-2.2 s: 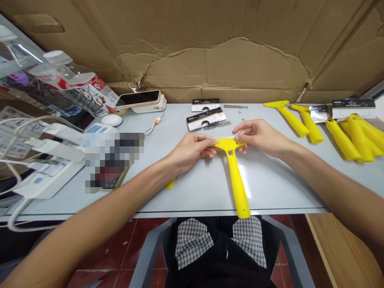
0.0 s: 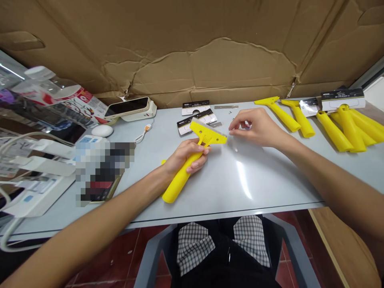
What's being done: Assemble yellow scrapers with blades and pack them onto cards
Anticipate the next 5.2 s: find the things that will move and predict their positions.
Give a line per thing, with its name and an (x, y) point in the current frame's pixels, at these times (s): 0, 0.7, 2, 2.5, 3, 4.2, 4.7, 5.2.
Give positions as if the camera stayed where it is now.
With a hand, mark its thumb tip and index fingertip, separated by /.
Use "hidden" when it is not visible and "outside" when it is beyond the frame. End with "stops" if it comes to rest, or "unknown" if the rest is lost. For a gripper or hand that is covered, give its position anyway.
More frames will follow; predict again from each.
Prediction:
clear and red screwdriver: (245, 126) hidden hidden hidden (246, 126) (238, 136) stops
small silver screw: (230, 133) (219, 144) hidden hidden (212, 135) (214, 138) (215, 140) (217, 141)
left hand: (210, 149)/(205, 153) (211, 152)/(208, 155) (211, 157)/(208, 158) (211, 157)/(208, 159) (203, 148)/(197, 150) (206, 148)/(202, 151) (209, 152)/(205, 153) (209, 153)/(207, 154)
right hand: (232, 133)/(230, 135) (219, 147)/(221, 147) (214, 152)/(228, 141) (212, 150)/(228, 140) (245, 132)/(247, 125) (241, 141)/(235, 141) unknown

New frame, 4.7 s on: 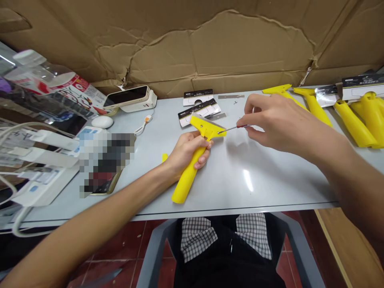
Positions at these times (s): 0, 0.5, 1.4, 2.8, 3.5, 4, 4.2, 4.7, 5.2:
clear and red screwdriver: (244, 128) (245, 128) (240, 124) stops
left hand: (212, 145)/(208, 147) (212, 147)/(209, 148) (210, 143)/(206, 145) (209, 142)/(203, 140) (209, 143)/(203, 141) stops

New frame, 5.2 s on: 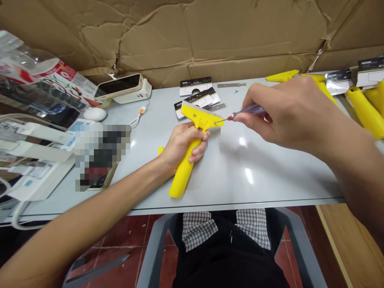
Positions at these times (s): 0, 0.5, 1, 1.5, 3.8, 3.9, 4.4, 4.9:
yellow scraper with blade: (190, 150) (189, 151) (189, 151) (189, 150) (194, 147) (196, 144) (203, 148) (203, 148)
clear and red screwdriver: (242, 114) (243, 112) (242, 113) (242, 114) (268, 101) (269, 101) (267, 104) (266, 105)
left hand: (207, 136)/(202, 136) (207, 137)/(202, 137) (208, 137)/(203, 135) (208, 137)/(203, 136) (201, 122)/(206, 128) (199, 120)/(207, 123) (215, 133)/(203, 115) (217, 132)/(205, 122)
right hand: (241, 113)/(243, 111) (243, 110)/(244, 110) (243, 115)/(241, 113) (242, 117)/(239, 110) (271, 105)/(266, 101) (273, 106)/(266, 102) (270, 108)/(265, 105) (267, 110)/(263, 106)

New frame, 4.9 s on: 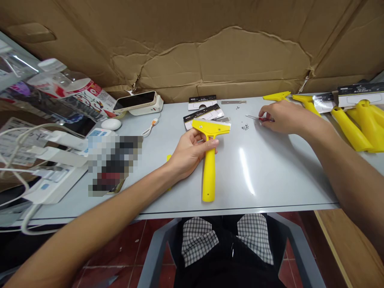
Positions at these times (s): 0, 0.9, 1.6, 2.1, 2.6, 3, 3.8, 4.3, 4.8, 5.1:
clear and red screwdriver: (264, 119) (264, 129) stops
small silver nut: hidden hidden hidden hidden hidden (234, 128) (227, 139) stops
left hand: (223, 142)/(212, 133) (224, 146)/(213, 136) (225, 148)/(215, 135) (225, 149)/(215, 136) (226, 149)/(215, 136) (226, 154)/(213, 140) (228, 155)/(215, 144) stops
right hand: (265, 124)/(261, 120) (255, 125)/(251, 130) (246, 128)/(247, 130) (245, 130)/(247, 130) (249, 129)/(250, 131) (230, 130)/(234, 133) (226, 140)/(227, 140) (226, 140)/(228, 142) (228, 139)/(228, 142) (229, 138)/(229, 141)

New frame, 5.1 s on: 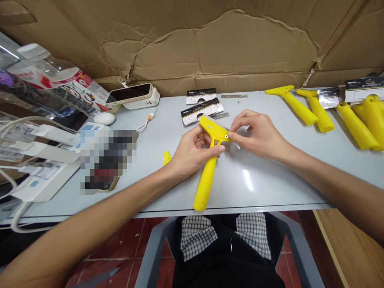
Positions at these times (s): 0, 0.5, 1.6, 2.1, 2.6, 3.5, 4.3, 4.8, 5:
yellow scraper with blade: (211, 161) (210, 158) (203, 157) (205, 151) (206, 152) (211, 156) stops
small silver screw: hidden hidden hidden hidden (244, 123) (226, 131) (227, 132) (223, 128) (221, 126)
left hand: (230, 151)/(213, 140) (229, 149)/(219, 138) (222, 142)/(223, 127) (218, 135)/(218, 125) (219, 138)/(215, 131) (225, 142)/(220, 137) stops
right hand: (229, 134)/(230, 137) (229, 131)/(232, 127) (231, 111)/(239, 120) (255, 119)/(255, 120) (250, 121)/(245, 124) (231, 131)/(232, 137) stops

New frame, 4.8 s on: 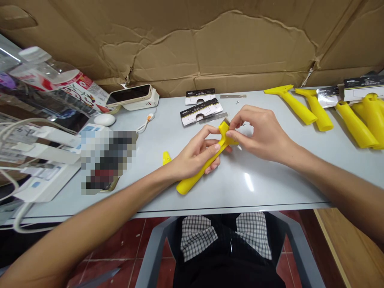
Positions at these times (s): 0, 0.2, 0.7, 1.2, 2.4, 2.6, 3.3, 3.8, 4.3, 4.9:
yellow scraper with blade: (209, 157) (209, 156) (204, 151) (203, 150) (205, 151) (206, 152) (204, 151) stops
clear and red screwdriver: hidden hidden (263, 126) (257, 116) (247, 120) (245, 121) (239, 126) (240, 115) (240, 116) (239, 118)
small silver screw: (222, 128) (220, 126) (216, 123) (213, 121) (216, 124) (215, 123) (214, 123) stops
left hand: (225, 144)/(220, 140) (225, 144)/(220, 139) (216, 134)/(211, 128) (213, 133)/(208, 126) (217, 135)/(211, 129) (218, 135)/(210, 129) (219, 135)/(210, 128) (217, 135)/(209, 127) stops
right hand: (230, 132)/(232, 135) (229, 132)/(231, 135) (254, 130)/(258, 122) (255, 123)/(252, 118) (245, 120)/(236, 124) (246, 118)/(239, 128) (237, 130)/(230, 140) (243, 117)/(233, 123) (242, 114)/(234, 123) (243, 119)/(237, 118)

